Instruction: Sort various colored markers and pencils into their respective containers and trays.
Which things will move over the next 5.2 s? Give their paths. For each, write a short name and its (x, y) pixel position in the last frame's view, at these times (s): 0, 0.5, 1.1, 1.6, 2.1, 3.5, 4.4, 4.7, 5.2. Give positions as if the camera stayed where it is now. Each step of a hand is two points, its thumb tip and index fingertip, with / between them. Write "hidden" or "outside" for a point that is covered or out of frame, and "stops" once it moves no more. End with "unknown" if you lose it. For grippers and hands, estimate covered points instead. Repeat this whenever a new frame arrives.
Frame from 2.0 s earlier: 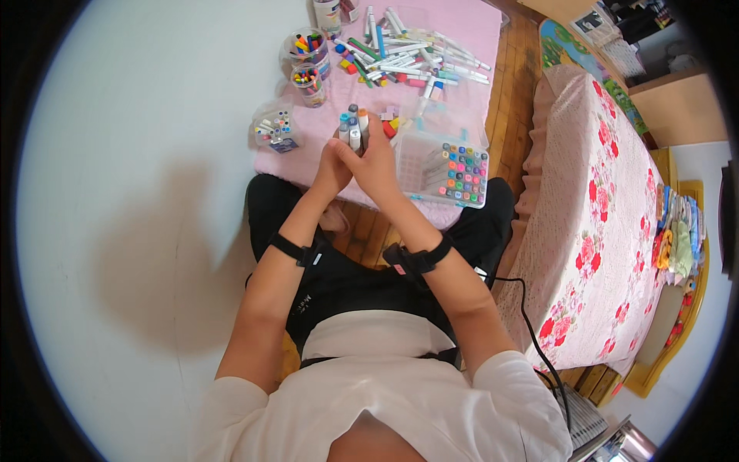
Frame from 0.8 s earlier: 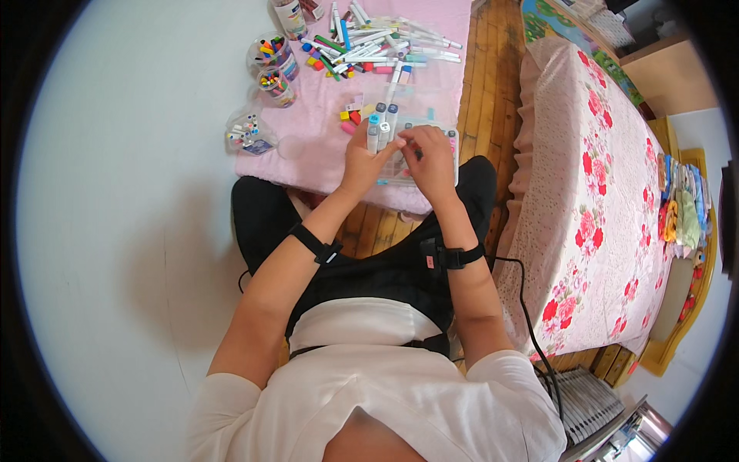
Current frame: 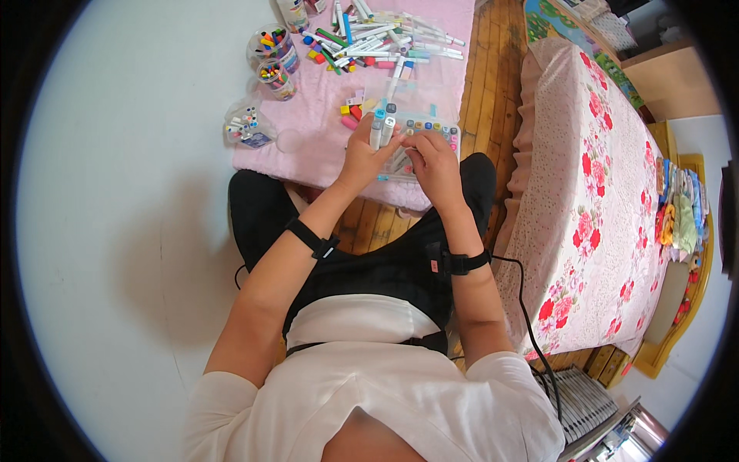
gray-capped white marker: (390, 112) (395, 112) (400, 115) (416, 146) hidden hidden hidden hidden hidden
left hand: (400, 139)/(393, 127) (399, 138)/(389, 123) (405, 143)/(393, 122) (397, 134)/(395, 129) (399, 135)/(398, 126) (391, 137)/(389, 122) (380, 130)/(385, 112) (383, 130)/(391, 120) (392, 139)/(401, 124)
right hand: (411, 153)/(408, 142) (413, 161)/(408, 153) (411, 138)/(419, 121) (421, 146)/(421, 131) (405, 152)/(404, 129) (375, 141)/(381, 111) (397, 148)/(399, 129) (396, 151)/(399, 133) (400, 150)/(403, 137)

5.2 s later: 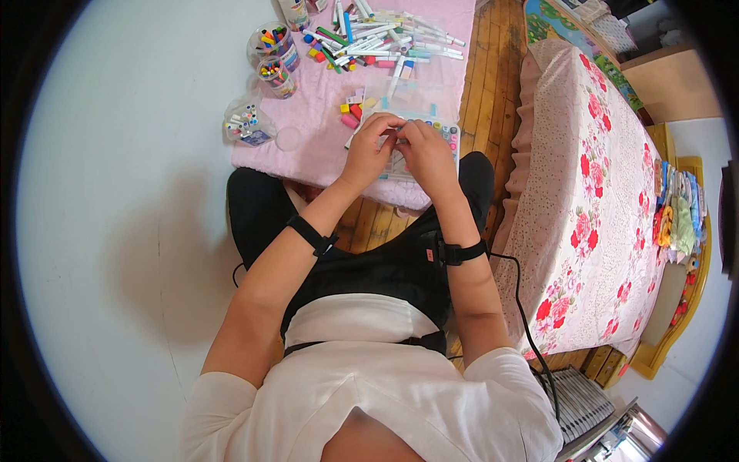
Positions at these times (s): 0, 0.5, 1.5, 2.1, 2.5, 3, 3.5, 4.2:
clear plastic marker case: (411, 150) (411, 150) (412, 148) (344, 129) stops
bunch of white markers with mixed caps: hidden hidden hidden hidden hidden (381, 42) (377, 41) (370, 63)
left hand: (392, 138)/(401, 123) (390, 140)/(402, 127) (364, 142)/(375, 110) (301, 129)/(309, 99) (340, 101)/(342, 83) (356, 70)/(356, 58) (355, 73)/(360, 39) (349, 76)/(353, 57)
right hand: (400, 150)/(403, 136) (405, 153)/(408, 143) (427, 124)/(442, 113) (368, 108)/(386, 93) (404, 99)/(410, 93) (395, 65)/(396, 52) (377, 73)/(374, 62) (375, 58)/(364, 44)

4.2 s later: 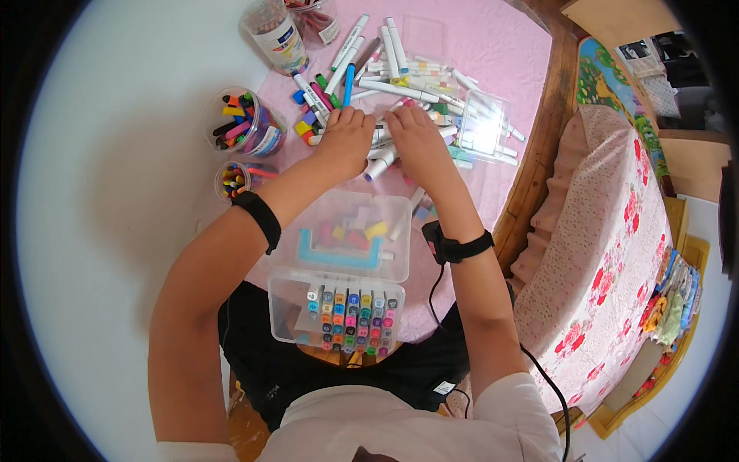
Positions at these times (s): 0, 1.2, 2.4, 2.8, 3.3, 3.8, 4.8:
bunch of white markers with mixed caps: (389, 148) (338, 276) (394, 359) (373, 339) (347, 319) (356, 320) (354, 324)
yellow-capped white marker: hidden (317, 222) (288, 312) hidden hidden hidden hidden
thin white pen with black band: hidden hidden hidden (324, 314) (165, 262) (169, 261) (195, 212)
thin white pen with blue band: hidden hidden (374, 332) (355, 301) (326, 278) (340, 280) (333, 285)
purple-capped white marker: (380, 166) (316, 251) hidden hidden hidden (392, 275) (388, 281)
left hand: (358, 154)/(367, 127) (316, 299)/(320, 241) (292, 344)/(314, 320) (309, 321)/(315, 298) (175, 265)/(180, 254) (159, 263)/(140, 240) (211, 221)/(206, 215)
right hand: (398, 139)/(386, 115) (364, 280)/(307, 223) (336, 360)/(360, 328) (323, 333)/(358, 304) (318, 313)/(353, 285) stops

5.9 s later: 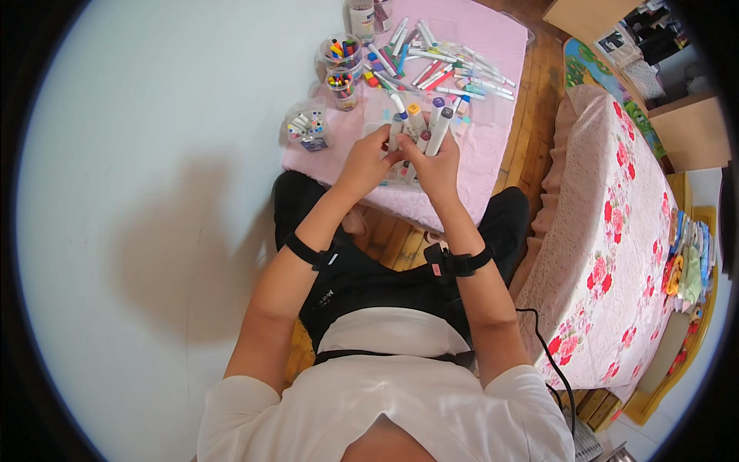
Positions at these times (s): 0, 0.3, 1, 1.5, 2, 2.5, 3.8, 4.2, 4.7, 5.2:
bunch of white markers with mixed caps: (428, 128) (446, 132) (446, 133) (439, 133) (410, 127) (434, 126) (407, 121) (394, 124) (412, 136) (428, 139)
thin white pen with blue band: (401, 111) (426, 112) (428, 110) (418, 111) (317, 119) (304, 116) (314, 107) stops
purple-capped white marker: (435, 113) (459, 114) (461, 115) (449, 114) (410, 111) (439, 110) (413, 103) (409, 119) (404, 135) (416, 137)
left hand: (403, 159)/(397, 136) (400, 169)/(402, 152) (400, 167)/(391, 155) (390, 161)/(387, 150) (300, 112)/(310, 100) (291, 132)/(293, 120) (400, 144)/(396, 109) (387, 141)/(382, 114) (377, 159)/(383, 142) (386, 185)/(386, 172)
right hand: (398, 138)/(414, 119) (412, 132)/(424, 121) (414, 131)/(429, 121) (403, 135)/(419, 122) (389, 149)/(398, 131) (400, 139)/(410, 126) (377, 140)/(391, 105) (374, 142)/(382, 113) (391, 135)/(392, 130) (408, 131)/(410, 129)

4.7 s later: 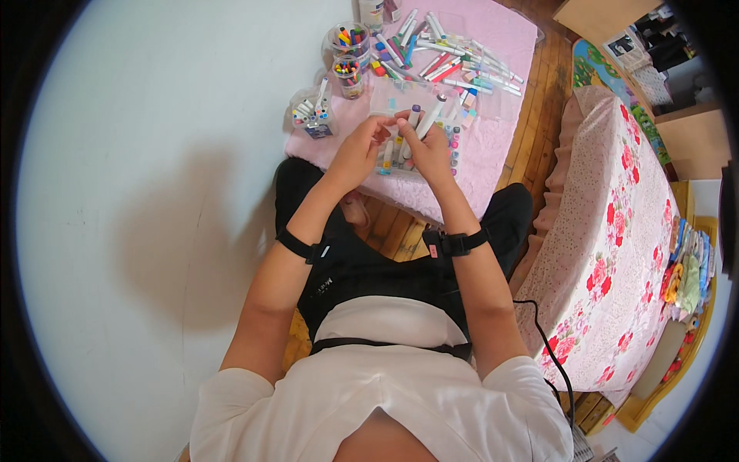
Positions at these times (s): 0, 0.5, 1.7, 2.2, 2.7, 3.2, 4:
bunch of white markers with mixed caps: (419, 126) (435, 129) (456, 131) (454, 129) (441, 124) (427, 119) (425, 119)
purple-capped white marker: (411, 125) (423, 127) (444, 128) (444, 126) (429, 121) (390, 133) hidden
left hand: (383, 147)/(390, 130) (390, 174)/(391, 161) (387, 145)/(384, 133) (386, 126)/(387, 113) (387, 125)/(394, 110) (384, 136)/(388, 118) (387, 121)/(392, 106)
right hand: (398, 123)/(398, 119) (415, 120)/(417, 118) (442, 114)/(443, 113) (443, 114)/(443, 115) (418, 112)/(423, 110) (399, 114)/(405, 107) (395, 116)/(404, 111)

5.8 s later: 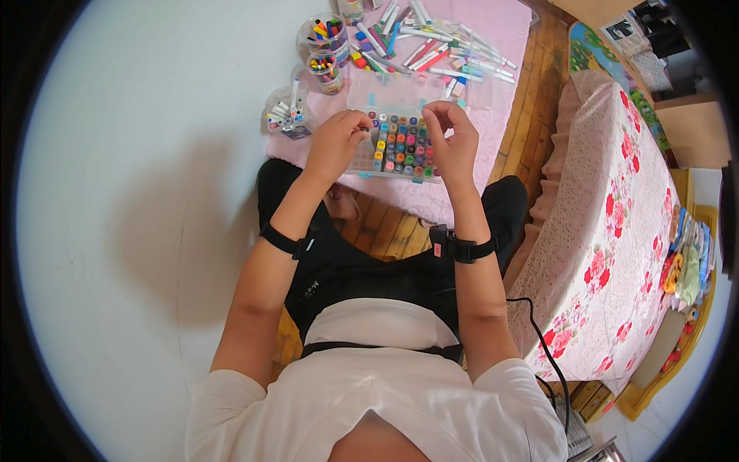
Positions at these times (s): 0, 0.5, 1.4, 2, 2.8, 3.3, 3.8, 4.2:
left hand: (366, 135)/(366, 126) (396, 131)/(397, 115) (394, 88)/(400, 80) (353, 109)/(369, 104) (364, 111)/(369, 105) (418, 128)/(415, 103) (419, 97)/(423, 83) (391, 71)/(391, 71)
right hand: (425, 114)/(428, 112) (446, 114)/(448, 111) (460, 100)/(454, 87) (368, 148)/(368, 131) (374, 149)/(379, 139) (470, 109)/(475, 97) (449, 112)/(444, 87) (424, 63)/(415, 51)

